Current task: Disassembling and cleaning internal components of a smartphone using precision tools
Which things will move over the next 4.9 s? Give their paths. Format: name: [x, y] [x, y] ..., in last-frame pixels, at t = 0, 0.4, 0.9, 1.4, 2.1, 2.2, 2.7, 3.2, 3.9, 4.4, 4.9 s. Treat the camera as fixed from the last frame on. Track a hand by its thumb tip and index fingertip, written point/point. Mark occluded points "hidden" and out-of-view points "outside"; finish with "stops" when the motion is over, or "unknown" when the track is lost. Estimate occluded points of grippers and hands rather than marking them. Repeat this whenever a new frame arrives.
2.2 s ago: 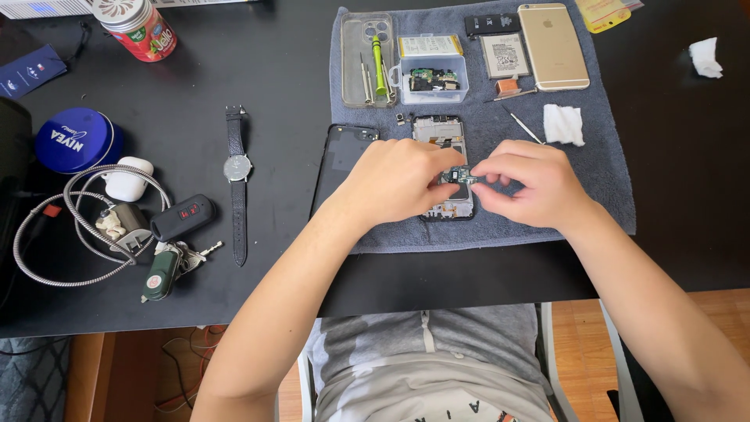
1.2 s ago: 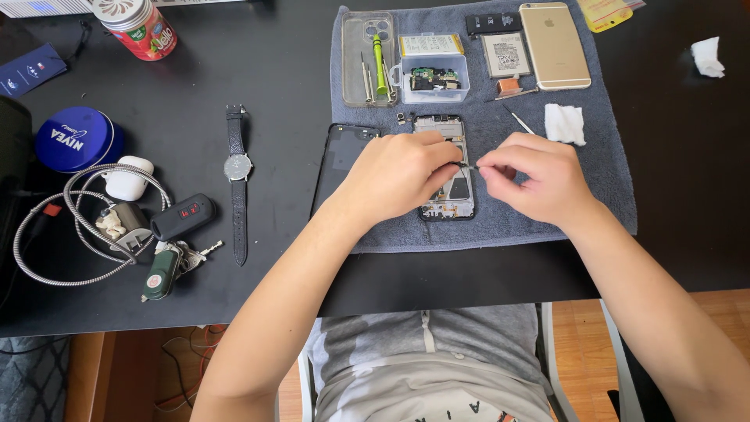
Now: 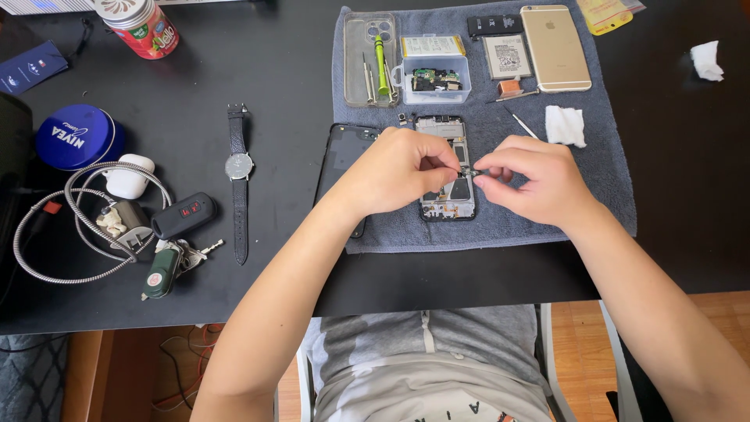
opened smartphone chassis: [445, 168] [445, 168] [445, 168] [445, 171] [449, 194] [450, 194] [452, 180] stops
small green circuit board: [466, 172] [466, 172] [446, 80] stops
folded white cleaning wipe: [565, 127] [565, 127] [565, 127] [565, 127] [585, 119] [591, 117] [509, 160] [502, 177] [516, 145] [499, 170] [506, 165]
left hand: [449, 174]/[457, 176] [447, 174]/[457, 174] [392, 167]/[418, 158] [416, 175]/[414, 177] [424, 220]/[447, 149] [427, 218]/[447, 148] [444, 210]/[437, 151] [443, 209]/[439, 156] stops
right hand: [479, 173]/[478, 170] [474, 177]/[475, 170] [458, 90]/[458, 88] [542, 90]/[541, 80] [566, 129]/[577, 117] [577, 126]/[587, 115] [512, 173]/[513, 166] [502, 189]/[514, 195] [517, 153]/[525, 155] [507, 182]/[507, 181] [516, 175]/[510, 176]

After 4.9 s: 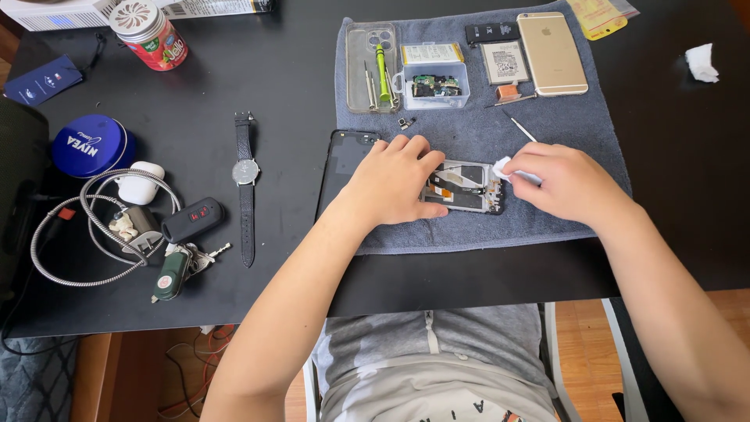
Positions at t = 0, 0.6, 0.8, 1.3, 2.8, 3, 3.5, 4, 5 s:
folded white cleaning wipe: [504, 169] [493, 176] [495, 171] [494, 180] [493, 199] [492, 195] [493, 196] [495, 189] [496, 170]
right hand: [514, 179]/[509, 179] [504, 181]/[503, 190] [507, 175]/[508, 184] [503, 183]/[502, 195] [501, 198]/[498, 212] [501, 192]/[498, 206] [502, 193]/[498, 206] [506, 194]/[496, 193] [509, 177]/[498, 177]

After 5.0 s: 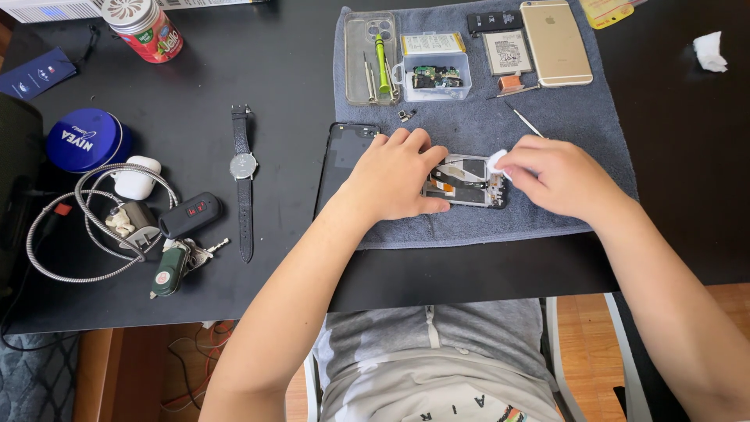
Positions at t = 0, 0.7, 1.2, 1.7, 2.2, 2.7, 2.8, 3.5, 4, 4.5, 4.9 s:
folded white cleaning wipe: [498, 163] [497, 170] [496, 176] [501, 180] [496, 189] [496, 189] [497, 182] [497, 200] [499, 199] [500, 172] [498, 173]
left hand: [445, 208]/[441, 155] [434, 217]/[445, 158] [409, 211]/[443, 150] [422, 217]/[433, 159] [421, 215]/[433, 161] [425, 215]/[433, 163] stops
right hand: [511, 170]/[499, 170] [509, 176]/[498, 178] [507, 182]/[494, 184] [513, 183]/[501, 186] [506, 191]/[494, 197] [508, 191]/[494, 196] [507, 187]/[497, 191] [511, 202]/[500, 210] [511, 201]/[502, 208] [510, 177]/[502, 181] [508, 180]/[498, 180]

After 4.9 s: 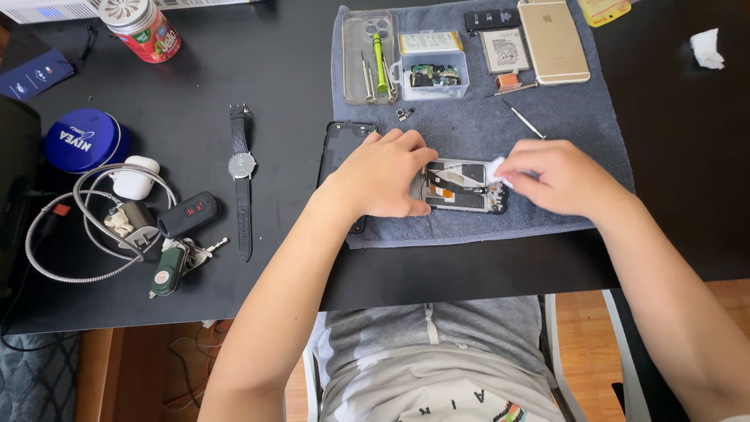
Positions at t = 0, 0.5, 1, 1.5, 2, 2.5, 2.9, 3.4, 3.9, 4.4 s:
folded white cleaning wipe: [497, 171] [497, 173] [498, 170] [499, 178] [499, 176] [497, 177] [498, 178] [498, 179] [496, 195] [498, 198]
right hand: [507, 178]/[497, 178] [507, 179]/[497, 180] [510, 177]/[497, 177] [510, 182]/[497, 185] [509, 181]/[499, 184] [510, 181]/[499, 185] [508, 183]/[497, 186] [507, 183]/[497, 186] [506, 197]/[498, 202] [510, 200]/[499, 207]

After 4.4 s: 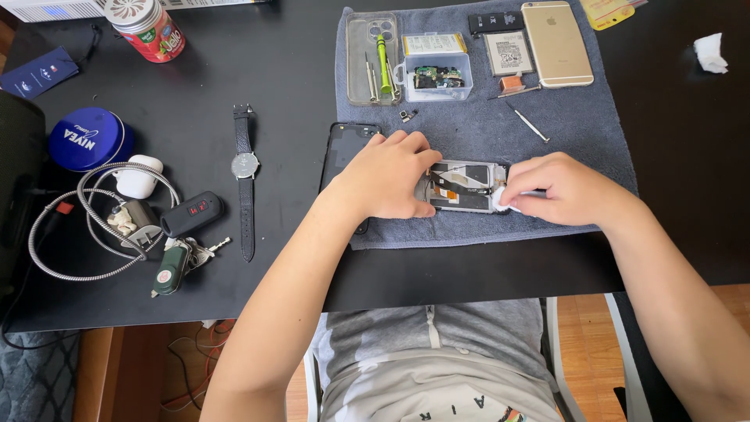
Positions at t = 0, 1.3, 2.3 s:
folded white cleaning wipe: [500, 199] [500, 172] [503, 174]
right hand: [513, 202]/[501, 208] [512, 179]/[500, 181] [513, 179]/[502, 180]

